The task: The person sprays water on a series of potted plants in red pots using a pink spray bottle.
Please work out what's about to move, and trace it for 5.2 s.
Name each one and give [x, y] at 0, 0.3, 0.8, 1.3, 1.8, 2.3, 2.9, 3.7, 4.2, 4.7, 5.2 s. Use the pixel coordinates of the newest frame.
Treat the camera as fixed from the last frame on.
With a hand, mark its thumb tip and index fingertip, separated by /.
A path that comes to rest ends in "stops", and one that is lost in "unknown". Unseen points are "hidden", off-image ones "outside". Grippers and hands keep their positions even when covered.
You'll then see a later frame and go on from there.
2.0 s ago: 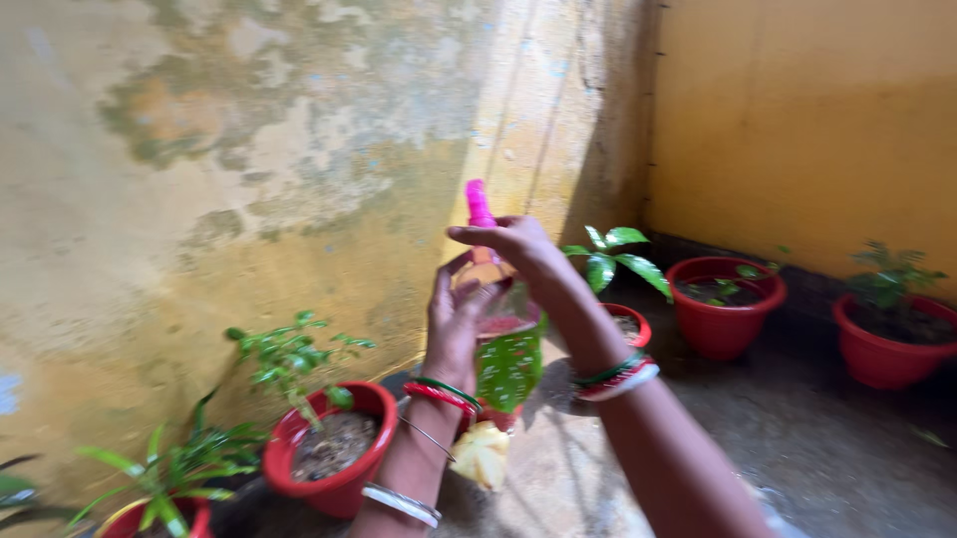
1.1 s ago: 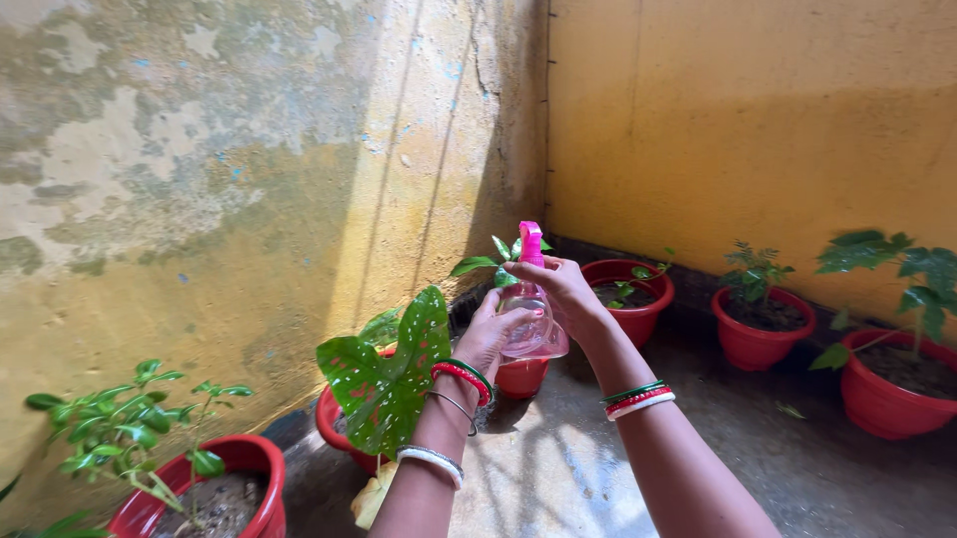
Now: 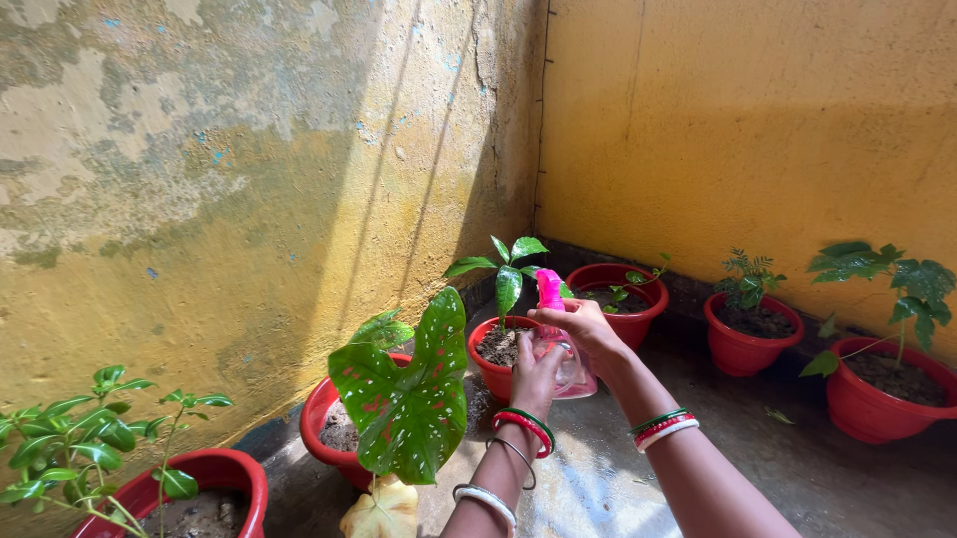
clear pink spray bottle with magenta nozzle: [558, 341] [570, 339] [596, 332] [602, 328] [619, 328] [687, 327] [705, 325] [759, 320] [755, 314] [757, 320] [735, 318]
left hand: [560, 346]/[549, 328] [576, 345]/[563, 323] [619, 363]/[565, 327] [608, 363]/[572, 325] [622, 362]/[589, 319] [705, 357]/[650, 313] [698, 362]/[671, 309] [773, 349]/[719, 302] [765, 345]/[719, 299] [768, 350]/[718, 304] [743, 351]/[694, 305]
right hand: [537, 316]/[539, 316] [548, 310]/[557, 310] [582, 301]/[598, 302] [587, 299]/[607, 293] [605, 295]/[629, 287] [677, 293]/[698, 293] [693, 293]/[720, 289] [751, 286]/[784, 285] [746, 280]/[790, 279] [744, 287]/[786, 284] [718, 287]/[757, 277]

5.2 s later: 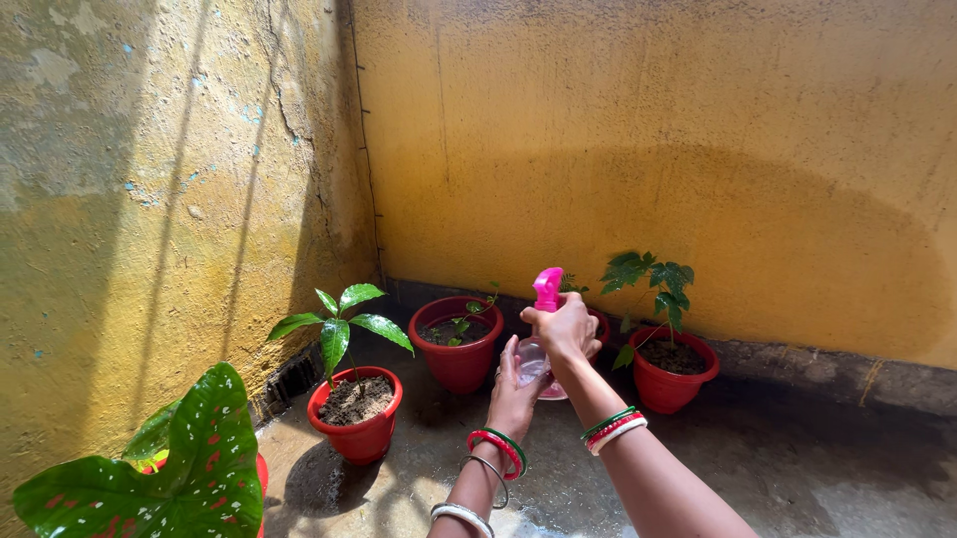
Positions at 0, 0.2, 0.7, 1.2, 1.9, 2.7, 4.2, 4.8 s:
clear pink spray bottle with magenta nozzle: [544, 341] [528, 346] [504, 348] [468, 375] [427, 395] [375, 420] [298, 412] [265, 424]
left hand: [553, 370]/[512, 334] [546, 375]/[503, 337] [527, 383]/[482, 345] [491, 407]/[445, 369] [437, 435]/[403, 392] [419, 446]/[350, 416] [352, 414]/[252, 458] [327, 427]/[226, 453]
right hand: [524, 315]/[556, 300] [509, 320]/[532, 303] [486, 328]/[507, 307] [448, 349]/[466, 339] [402, 371]/[423, 350] [344, 403]/[358, 383] [242, 418]/[265, 398] [202, 418]/[221, 367]

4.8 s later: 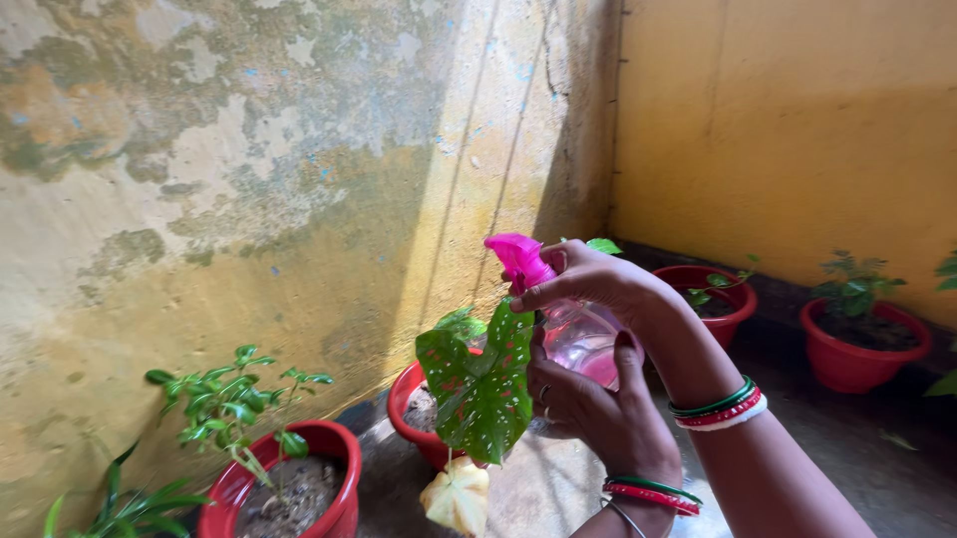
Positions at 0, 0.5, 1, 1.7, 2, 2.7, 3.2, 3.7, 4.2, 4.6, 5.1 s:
clear pink spray bottle with magenta nozzle: [565, 321] [439, 345] [355, 428] [314, 458] [293, 472] [306, 476] [346, 454] [348, 451] [279, 488] [230, 535] outside
left hand: [627, 334]/[537, 335] [480, 361]/[415, 358] [384, 438]/[337, 440] [333, 468]/[295, 440] [327, 496]/[269, 448] [329, 503]/[260, 470] [364, 490]/[309, 447] [368, 488]/[305, 450] [307, 517]/[230, 499] outside outside
right hand: [522, 306]/[526, 272] [388, 335]/[386, 302] [303, 432]/[306, 401] [272, 441]/[288, 414] [239, 461]/[252, 437] [264, 461]/[280, 434] [315, 432]/[336, 417] [307, 430]/[333, 412] [235, 481]/[263, 444] [185, 533]/[222, 487] outside/[187, 504]

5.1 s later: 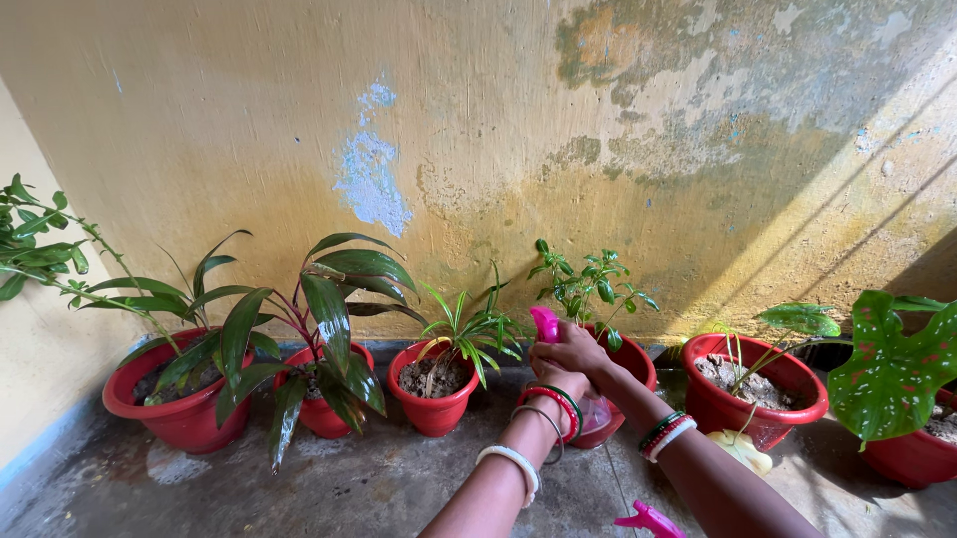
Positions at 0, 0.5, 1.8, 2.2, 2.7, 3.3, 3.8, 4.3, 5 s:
clear pink spray bottle with magenta nozzle: [568, 374] [510, 365] [489, 363] [520, 364] [499, 363] [483, 366] [453, 365] [361, 339] [297, 354]
left hand: [596, 394]/[556, 372] [520, 379]/[504, 350] [500, 374]/[493, 370] [539, 370]/[530, 366] [516, 378]/[505, 370] [500, 379]/[491, 375] [479, 388]/[439, 373] [381, 357]/[381, 346] [337, 366]/[325, 351]
right hand: [535, 352]/[551, 338] [494, 342]/[497, 342] [472, 333]/[475, 338] [505, 330]/[508, 347] [485, 330]/[489, 337] [468, 335]/[475, 339] [432, 339]/[437, 332] [331, 309]/[344, 299] [261, 323]/[269, 332]

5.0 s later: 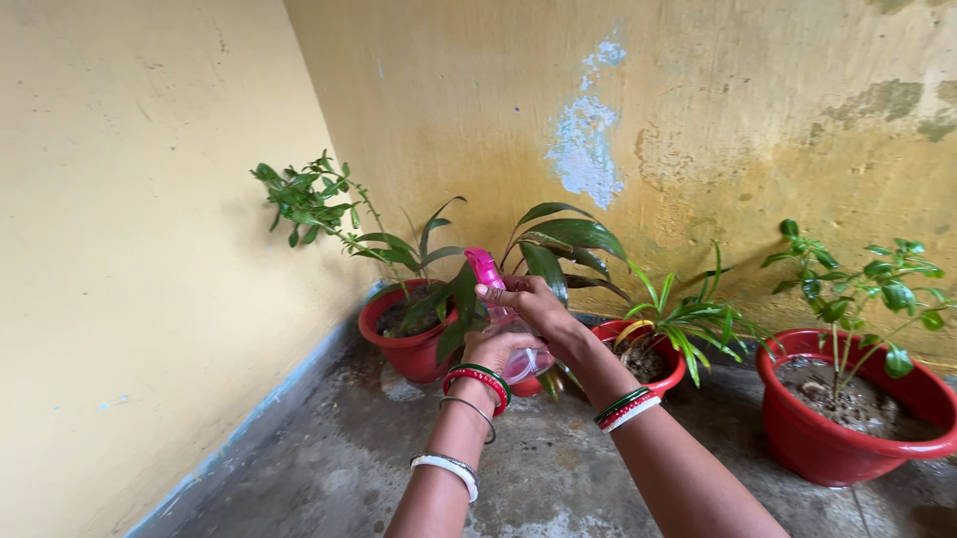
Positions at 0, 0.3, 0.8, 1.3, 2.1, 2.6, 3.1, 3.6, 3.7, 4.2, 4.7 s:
clear pink spray bottle with magenta nozzle: [505, 321] [477, 313] [450, 300] [509, 306] [613, 309] [675, 322] [741, 346] [774, 373] [771, 371] [795, 361] [828, 364]
left hand: [539, 338]/[528, 322] [508, 337]/[470, 320] [483, 328]/[438, 315] [540, 324]/[506, 304] [649, 330]/[616, 314] [717, 347]/[691, 324] [786, 376]/[727, 361] [824, 401]/[764, 380] [825, 398]/[770, 370] [823, 383]/[774, 345] [837, 390]/[791, 358]
right hand: [481, 290]/[483, 297] [462, 282]/[460, 278] [435, 272]/[429, 263] [489, 269]/[486, 274] [594, 268]/[588, 276] [657, 276]/[644, 285] [725, 301]/[714, 308] [752, 325]/[738, 337] [744, 322]/[741, 346] [801, 305]/[793, 317] [827, 313]/[840, 326]

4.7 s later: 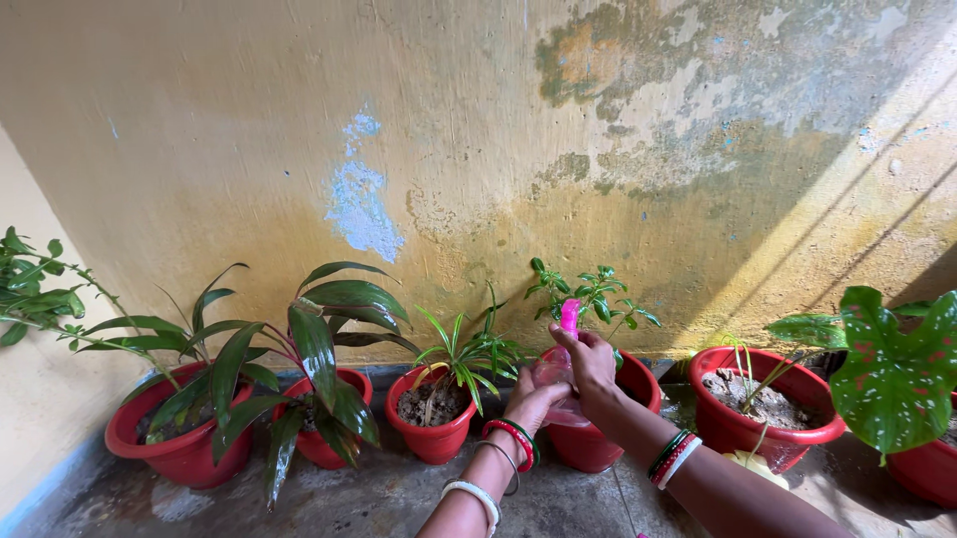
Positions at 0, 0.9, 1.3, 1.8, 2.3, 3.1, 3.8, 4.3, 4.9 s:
clear pink spray bottle with magenta nozzle: [564, 368] [620, 372] [711, 396] [782, 422] [800, 421] [844, 432] outside outside outside
left hand: [569, 388]/[544, 368] [627, 384]/[607, 356] [721, 419]/[696, 378] [808, 453]/[778, 403] [830, 451]/[788, 402] [879, 471]/[836, 415] outside outside outside
right hand: [554, 328]/[569, 336] [623, 327]/[641, 343] [708, 346]/[729, 363] [783, 369]/[777, 377] [798, 363]/[785, 376] [844, 377]/[832, 379] outside outside outside

